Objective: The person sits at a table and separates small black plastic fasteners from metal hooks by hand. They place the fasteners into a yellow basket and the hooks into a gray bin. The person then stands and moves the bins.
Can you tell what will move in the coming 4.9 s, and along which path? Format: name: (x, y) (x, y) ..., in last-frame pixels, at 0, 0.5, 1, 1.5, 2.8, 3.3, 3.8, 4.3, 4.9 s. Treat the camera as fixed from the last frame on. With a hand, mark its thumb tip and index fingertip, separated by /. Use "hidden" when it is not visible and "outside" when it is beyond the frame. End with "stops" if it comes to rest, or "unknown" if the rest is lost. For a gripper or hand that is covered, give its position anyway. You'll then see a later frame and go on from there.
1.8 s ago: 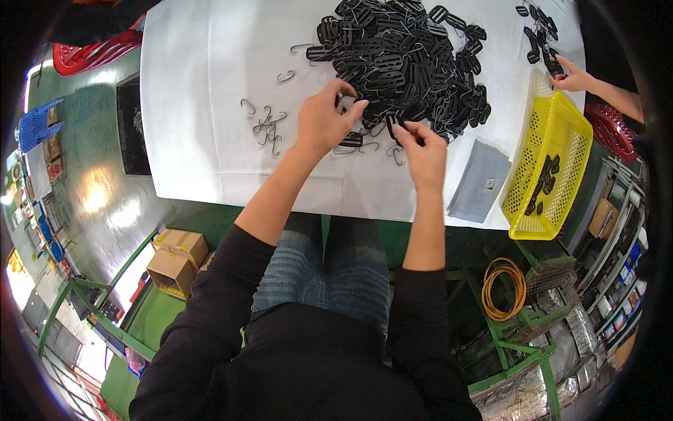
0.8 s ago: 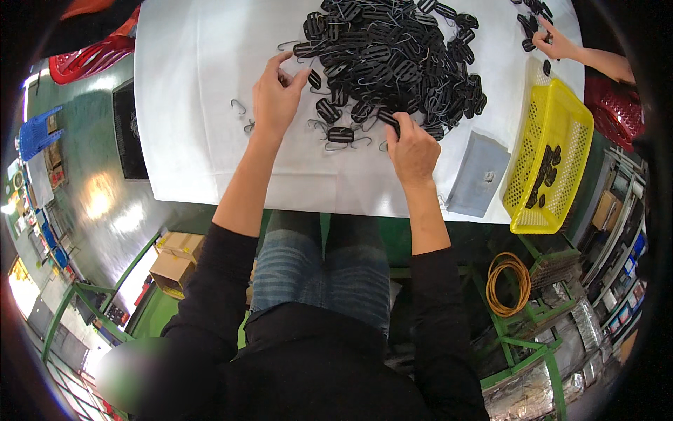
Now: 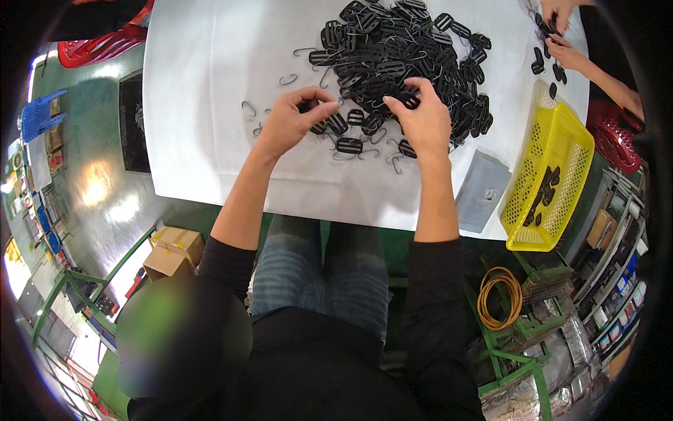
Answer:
handful of black plastic fasteners: (409, 100) (441, 122) (465, 158) (483, 180) hidden hidden hidden hidden hidden
handful of black plastic fasteners: (308, 106) (348, 108) (357, 119) hidden hidden hidden hidden hidden hidden
handful of black plastic fasteners: hidden hidden hidden hidden hidden hidden (378, 123) (402, 141) (419, 161)
left hand: (336, 107)/(334, 106) (351, 115)/(339, 97) (368, 117)/(367, 114) (454, 124)/(452, 128) (563, 202)/(561, 192) (328, 109)/(320, 91) (312, 111)/(314, 101) (279, 89)/(286, 91) (319, 133)/(316, 130)
right hand: (394, 99)/(404, 97) (422, 113)/(426, 114) (454, 143)/(455, 147) (472, 171)/(472, 172) (540, 212)/(560, 213) (368, 132)/(383, 133) (377, 127)/(384, 124) (402, 145)/(408, 139) (422, 159)/(426, 157)

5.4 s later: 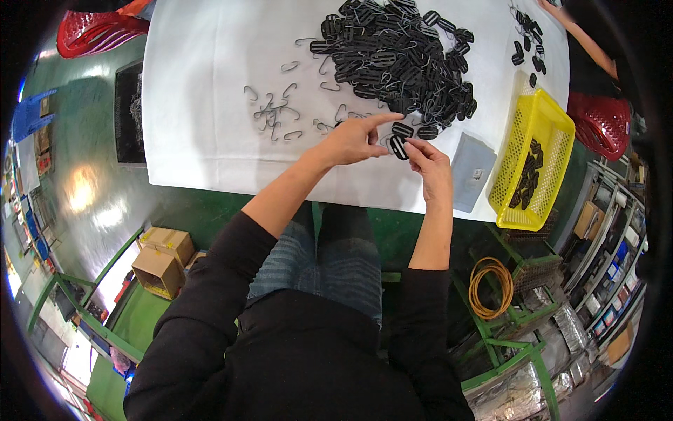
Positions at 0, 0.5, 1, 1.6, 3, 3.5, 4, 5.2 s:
handful of black plastic fasteners: (401, 148) hidden hidden (432, 158) (370, 163) (353, 168) (359, 136) (423, 168)
black plastic fastener: hidden hidden (323, 96) (323, 95) (323, 95) (323, 95) (326, 95) (371, 148)
clump of dark metal hooks: hidden hidden hidden (297, 17) (226, 66) (266, 120) (252, 114) (252, 114)
left hand: (384, 150)/(391, 132) (403, 135)/(401, 121) (323, 97)/(315, 99) (356, 136)/(351, 124) (214, 42)/(227, 29) (267, 110)/(279, 98) (331, 106)/(323, 84) (368, 145)/(358, 139)
right hand: (407, 146)/(406, 141) (437, 138)/(439, 148) (385, 127)/(387, 129) (432, 132)/(427, 133) (367, 143)/(360, 153) (355, 144)/(351, 160) (351, 138)/(362, 125) (435, 147)/(422, 145)

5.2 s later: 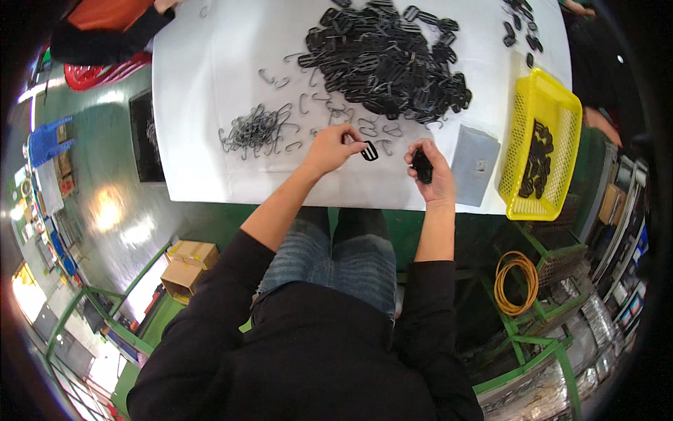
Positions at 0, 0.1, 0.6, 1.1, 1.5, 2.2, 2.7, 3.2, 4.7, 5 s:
black plastic fastener: (369, 151) (387, 152) hidden hidden hidden hidden hidden hidden hidden hidden
clump of dark metal hooks: (254, 129) (254, 129) (254, 129) (257, 131) (242, 131) (249, 127) (237, 130) (241, 130) (230, 133) (229, 127)
left hand: (366, 148)/(356, 143) (383, 147)/(373, 145) (549, 142)/(540, 102) (247, 177)/(249, 168) (233, 165)/(232, 156) (251, 135)/(251, 129) (236, 127)/(232, 121) (243, 137)/(240, 132) (236, 139)/(233, 126) (234, 123)/(229, 110)
right hand: (431, 143)/(419, 142) (447, 148)/(432, 147) (555, 148)/(570, 157) (285, 119)/(287, 114) (272, 108)/(278, 104) (276, 126)/(278, 119) (275, 131)/(275, 128) (283, 126)/(286, 124) (262, 120)/(265, 110) (265, 98)/(271, 90)

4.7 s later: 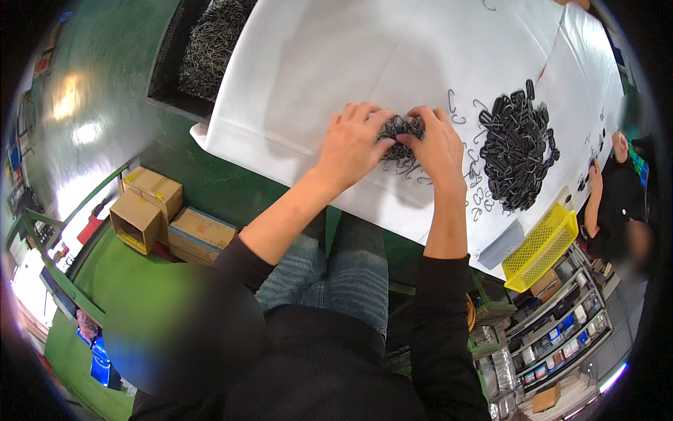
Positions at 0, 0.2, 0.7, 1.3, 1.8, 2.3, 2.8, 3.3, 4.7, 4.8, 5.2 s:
clump of dark metal hooks: (401, 135) (400, 125) (390, 111) stops
clump of silvery metal hooks: hidden hidden hidden hidden hidden (483, 5) (483, 5) (479, 0) (361, 35) (361, 35) (327, 24)
left hand: (372, 129)/(380, 113) (375, 105)/(376, 85) (352, 85)/(360, 59) (356, 87)/(364, 72) (363, 152)/(363, 144) (349, 136)/(353, 143) (234, 59)/(242, 63) (252, 42)/(240, 23) (262, 45)/(246, 24) (264, 45)/(249, 24) (253, 43)/(240, 24)
right hand: (407, 126)/(413, 116) (428, 109)/(433, 103) (434, 146)/(440, 135) (385, 156)/(384, 153) (404, 160)/(408, 154) (399, 146)/(400, 144) (372, 98)/(378, 71) outside/(505, 5) outside (420, 6)/outside (314, 30)/(330, 1)

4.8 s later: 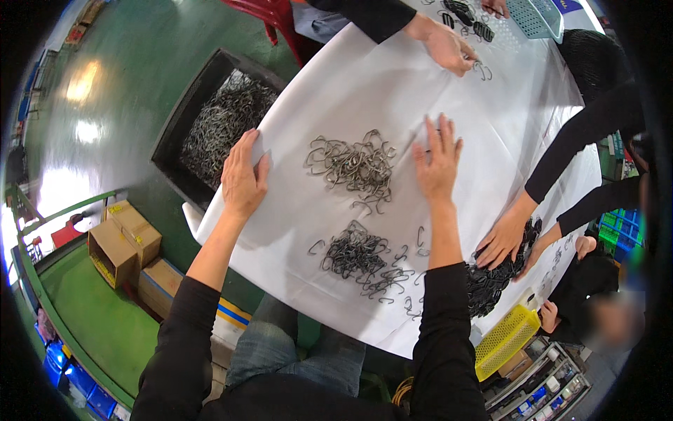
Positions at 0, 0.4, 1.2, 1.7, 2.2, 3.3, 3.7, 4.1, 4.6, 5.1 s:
clump of silvery metal hooks: (352, 166) (324, 150) hidden hidden hidden hidden hidden hidden hidden hidden
handful of black plastic fasteners: hidden hidden hidden hidden (482, 245) (501, 201) (488, 228) (495, 257) (514, 344) hidden
handful of black plastic fasteners: hidden hidden hidden hidden hidden (497, 266) (510, 297) (489, 272) (504, 348) hidden
pile of black fasteners tangled with hooks: (494, 278) (494, 278) (494, 278) (494, 278) (494, 278) (494, 278) (494, 278) (494, 278) (494, 278) (490, 301)
left hand: (265, 158)/(255, 133) (255, 156)/(248, 133) (302, 227)/(305, 191) (362, 216)/(380, 197) (475, 255)/(482, 243) (504, 212)/(498, 200) (488, 238)/(483, 229) (499, 265)/(497, 258) (510, 353)/(524, 331) (479, 283)/(487, 275)
right hand: (411, 141)/(428, 116) (311, 156)/(331, 127) (230, 200)/(235, 167) (469, 304)/(481, 298) (482, 259)/(493, 250) (499, 271)/(500, 275) (513, 294)/(512, 288) (482, 274)/(490, 273) (502, 347)/(509, 348) (482, 284)/(491, 276)

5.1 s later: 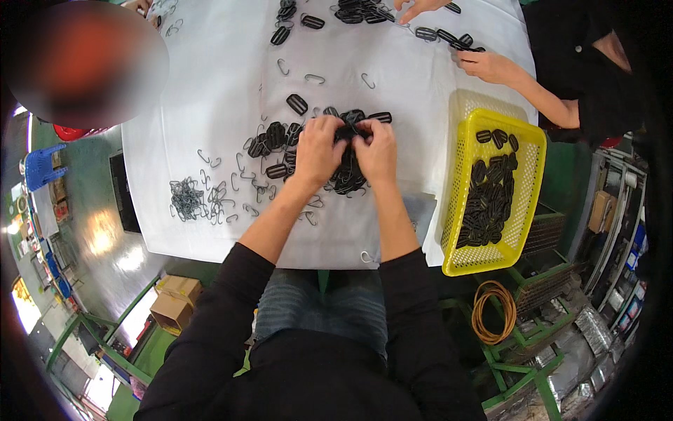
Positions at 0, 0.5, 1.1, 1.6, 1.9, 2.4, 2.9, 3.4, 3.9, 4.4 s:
pile of black fasteners tangled with hooks: (345, 149) (342, 149) (326, 148) (326, 148) (326, 148) (326, 148) (322, 142) (293, 131) (282, 135) (282, 135)
handful of black plastic fasteners: hidden hidden (281, 87) (292, 57) (266, 87) (279, 103) (304, 103) (249, 82) (234, 103) (235, 101)
handful of black plastic fasteners: hidden hidden (403, 125) (367, 98) (404, 116) (394, 115) (420, 141) (386, 103) (374, 112) (392, 130)
left hand: (341, 139)/(340, 124) (354, 117)/(354, 92) (283, 83)/(291, 76) (295, 57)/(294, 65) (276, 74)/(281, 84) (303, 80)/(302, 91) (314, 105)/(312, 104) (245, 82)/(248, 80) (236, 95)/(228, 89) (292, 91)/(290, 87)
right hand: (356, 137)/(364, 120) (379, 133)/(385, 109) (395, 117)/(397, 114) (360, 100)/(368, 95) (383, 117)/(390, 114) (370, 116)/(382, 122) (422, 123)/(415, 128) (383, 105)/(394, 99) (365, 106)/(365, 106) (384, 111)/(378, 104)

